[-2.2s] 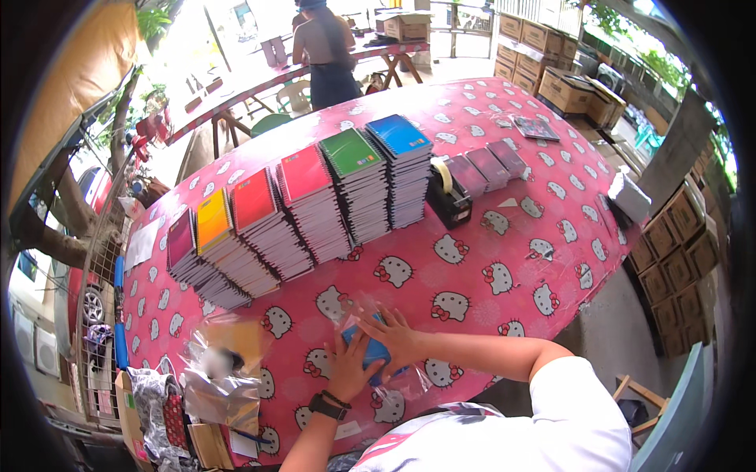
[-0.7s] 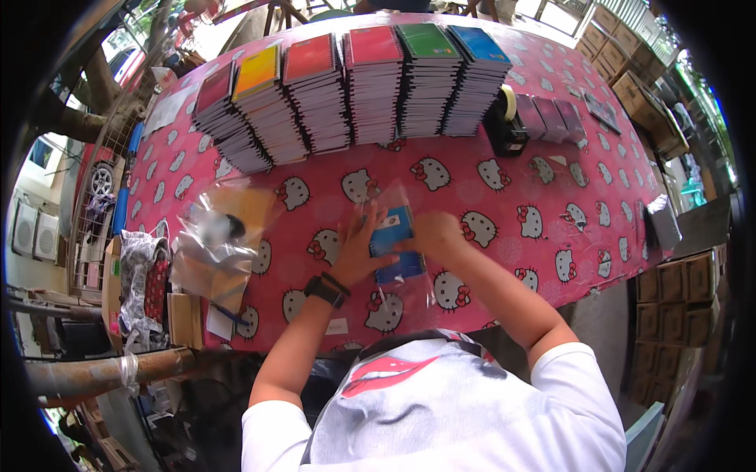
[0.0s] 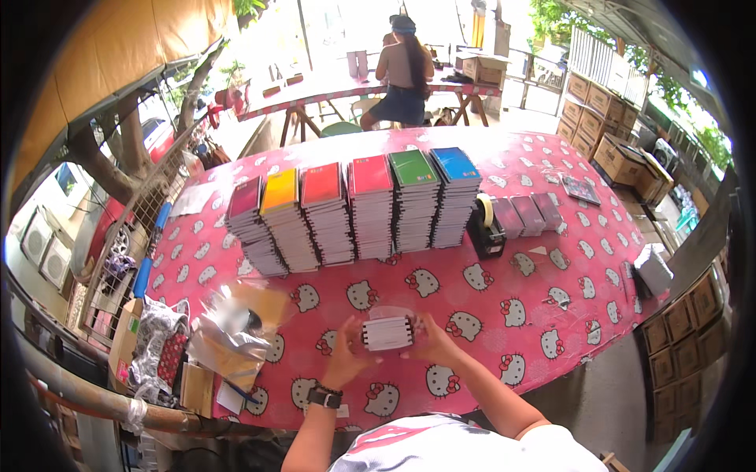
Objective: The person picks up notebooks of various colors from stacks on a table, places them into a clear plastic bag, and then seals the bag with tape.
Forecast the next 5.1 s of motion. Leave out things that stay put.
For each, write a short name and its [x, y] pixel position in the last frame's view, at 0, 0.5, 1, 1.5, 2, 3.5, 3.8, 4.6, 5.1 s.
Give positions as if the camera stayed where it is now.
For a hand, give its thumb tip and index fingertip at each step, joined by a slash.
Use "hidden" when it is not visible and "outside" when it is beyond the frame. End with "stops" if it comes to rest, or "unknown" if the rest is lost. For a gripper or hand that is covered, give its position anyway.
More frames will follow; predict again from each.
notebook bundle in clear plastic wrap: [387, 332] [388, 335] [388, 339] [391, 340] [387, 341] [386, 334] [387, 335] [385, 344] [382, 347]
left hand: [381, 356]/[361, 319] [372, 363]/[354, 331] [363, 373]/[376, 344] [370, 370]/[391, 346] [366, 372]/[387, 346] [391, 354]/[369, 312] [386, 352]/[381, 327] [404, 369]/[392, 342] [400, 375]/[389, 343]
right hand: [404, 353]/[409, 316] [425, 356]/[421, 325] [422, 366]/[396, 349] [413, 310]/[407, 308] [492, 226]/[499, 230] [391, 325]/[391, 322] [398, 339]/[394, 320] [386, 328]/[386, 324] [495, 229]/[499, 233]

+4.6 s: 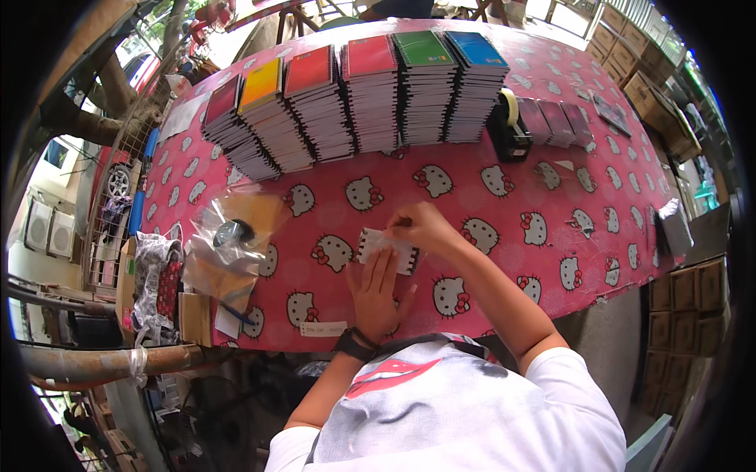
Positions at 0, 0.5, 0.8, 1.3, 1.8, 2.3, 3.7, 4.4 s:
notebook bundle in clear plastic wrap: [389, 253] [386, 255] [386, 254] [388, 250] [386, 251] [408, 236] [400, 255] [393, 258]
left hand: [409, 284]/[396, 252] [405, 290]/[392, 252] [404, 288]/[393, 249] [404, 290]/[394, 249] [397, 288]/[368, 241] [414, 257]/[408, 193] [399, 277]/[400, 266] [372, 297]/[391, 269]
right hand: [390, 233]/[390, 229] [518, 131]/[522, 137] [526, 147]/[525, 152] [388, 227]/[395, 223] [410, 225]/[422, 224] [443, 290]/[440, 277] [429, 288]/[422, 261] [420, 298]/[401, 279]

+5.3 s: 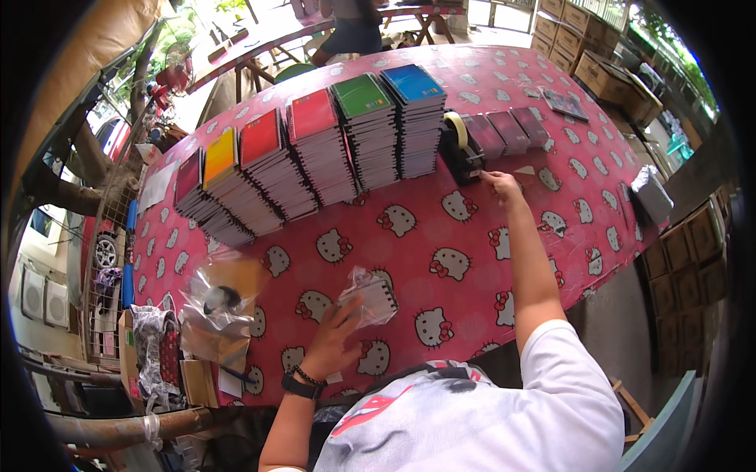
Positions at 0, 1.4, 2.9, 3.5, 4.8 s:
left hand: [358, 347]/[362, 320] [372, 314]/[360, 298] [360, 302]/[350, 286] [362, 322]/[363, 308] [373, 321]/[370, 303]
right hand: [477, 172]/[479, 177] [380, 277]/[378, 264] [369, 303]/[373, 281] [382, 320]/[379, 309] [377, 313]/[376, 295]

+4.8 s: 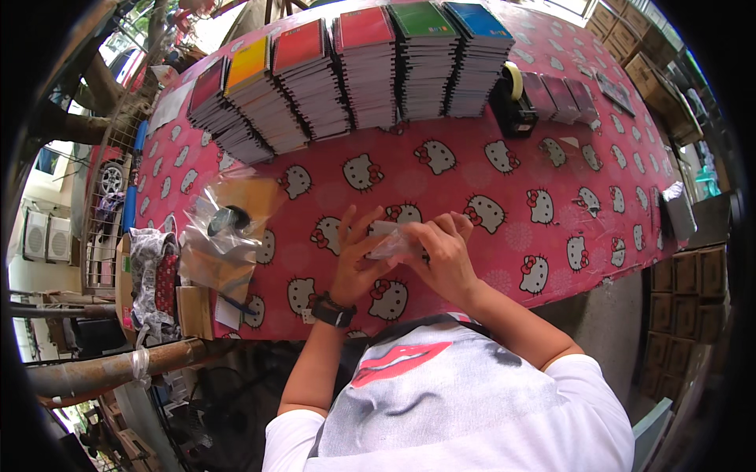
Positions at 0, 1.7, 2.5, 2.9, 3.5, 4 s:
notebook bundle in clear plastic wrap: [393, 243] [397, 246] [410, 247] [411, 244] [502, 192] [597, 89]
left hand: [395, 261]/[395, 240] [411, 283]/[402, 242] [417, 272]/[419, 219] [416, 274]/[419, 220] [472, 186]/[436, 158] [409, 236]/[397, 218]
right hand: [403, 252]/[406, 231] [531, 121]/[534, 122] [401, 239]/[409, 214] [405, 223]/[407, 216] [480, 234]/[517, 190] [580, 101]/[598, 89]

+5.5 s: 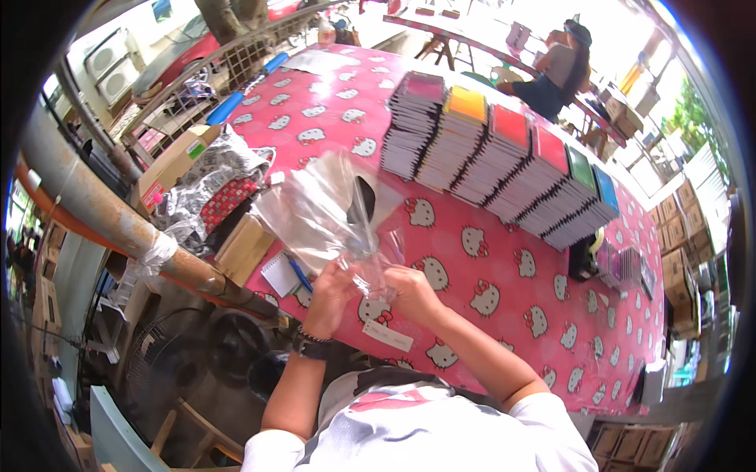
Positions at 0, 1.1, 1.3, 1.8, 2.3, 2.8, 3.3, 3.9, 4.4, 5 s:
clear plastic bag: [369, 242] [535, 286] [480, 285] [495, 288] [474, 285] [457, 270] [493, 236] stops
purple spiral notebook: [423, 87] [423, 87] [423, 87] [423, 87] [423, 87] [428, 85] [427, 88] [408, 198] [444, 292] [433, 310]
yellow spiral notebook: [467, 104] [467, 104] [467, 104] [467, 104] [467, 104] [467, 104] [467, 104] [467, 104] [469, 101] [483, 263]
left hand: [352, 270]/[354, 257] [357, 232]/[341, 222] [418, 282]/[409, 265] [444, 304]/[451, 278] [446, 333]/[453, 309] [444, 305]/[450, 284] [410, 247]/[408, 221] [401, 210]/[389, 189] [444, 291]/[435, 288] [436, 276]/[430, 287]
right hand: [381, 291]/[389, 287] [466, 302]/[469, 292] [445, 326]/[448, 308] [470, 331]/[491, 309] [461, 182]/[459, 165] [395, 105]/[390, 93] [407, 87]/[408, 80] [428, 170]/[417, 161] [442, 124]/[439, 112] [495, 229]/[491, 227]

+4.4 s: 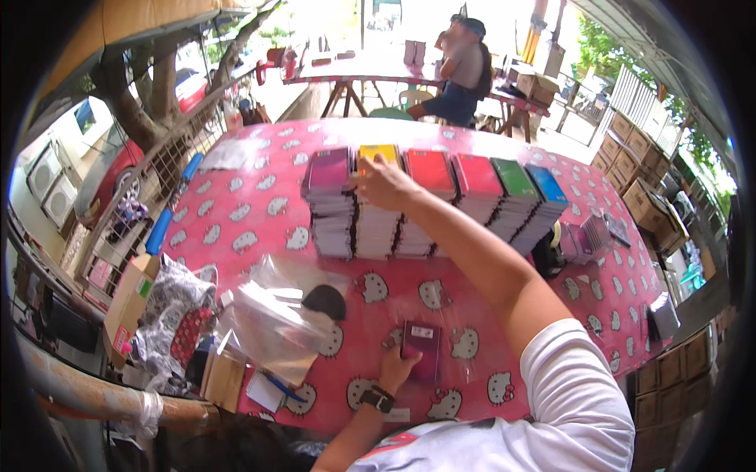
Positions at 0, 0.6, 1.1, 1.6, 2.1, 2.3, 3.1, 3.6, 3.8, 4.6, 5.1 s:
purple spiral notebook: [422, 352] [418, 371] [424, 379] hidden hidden hidden hidden hidden hidden hidden hidden
yellow spiral notebook: [378, 160] [445, 325] [427, 345] [412, 351] [414, 367] [407, 360] [445, 326] stops
red spiral notebook: [430, 171] [430, 171] [429, 170] [433, 350] [431, 346] [426, 346] [434, 325] [430, 319] [430, 319] hidden hidden
pink spiral notebook: [477, 175] [477, 175] [477, 175] [477, 175] [475, 176] [446, 274] [426, 355] [426, 353] [423, 350] [410, 381] [406, 377]
green spiral notebook: [514, 178] [514, 178] [514, 178] [514, 178] [514, 178] [514, 178] [512, 177] [511, 169] [511, 211] [423, 351] [422, 374]
blue spiral notebook: [546, 184] [546, 184] [546, 184] [546, 184] [546, 184] [546, 184] [546, 184] [546, 184] [546, 184] [544, 180] [417, 339]
left hand: [421, 351]/[412, 350] [408, 339]/[407, 349] [422, 351]/[414, 351] [418, 347]/[411, 348] [419, 346]/[409, 348] [398, 337]/[401, 349] [415, 351]/[410, 345] [421, 348]/[414, 343] [414, 346]/[405, 342] [411, 355]/[400, 337] [393, 336]/[404, 335]
right hand: [359, 194]/[352, 182] [446, 286]/[441, 285] [430, 182]/[432, 175] [435, 313]/[428, 306] [495, 184]/[498, 173] [478, 288]/[485, 277] [515, 180]/[529, 172] [521, 171]/[532, 166] [517, 219]/[526, 206] [547, 190]/[562, 196] [443, 361]/[437, 353]

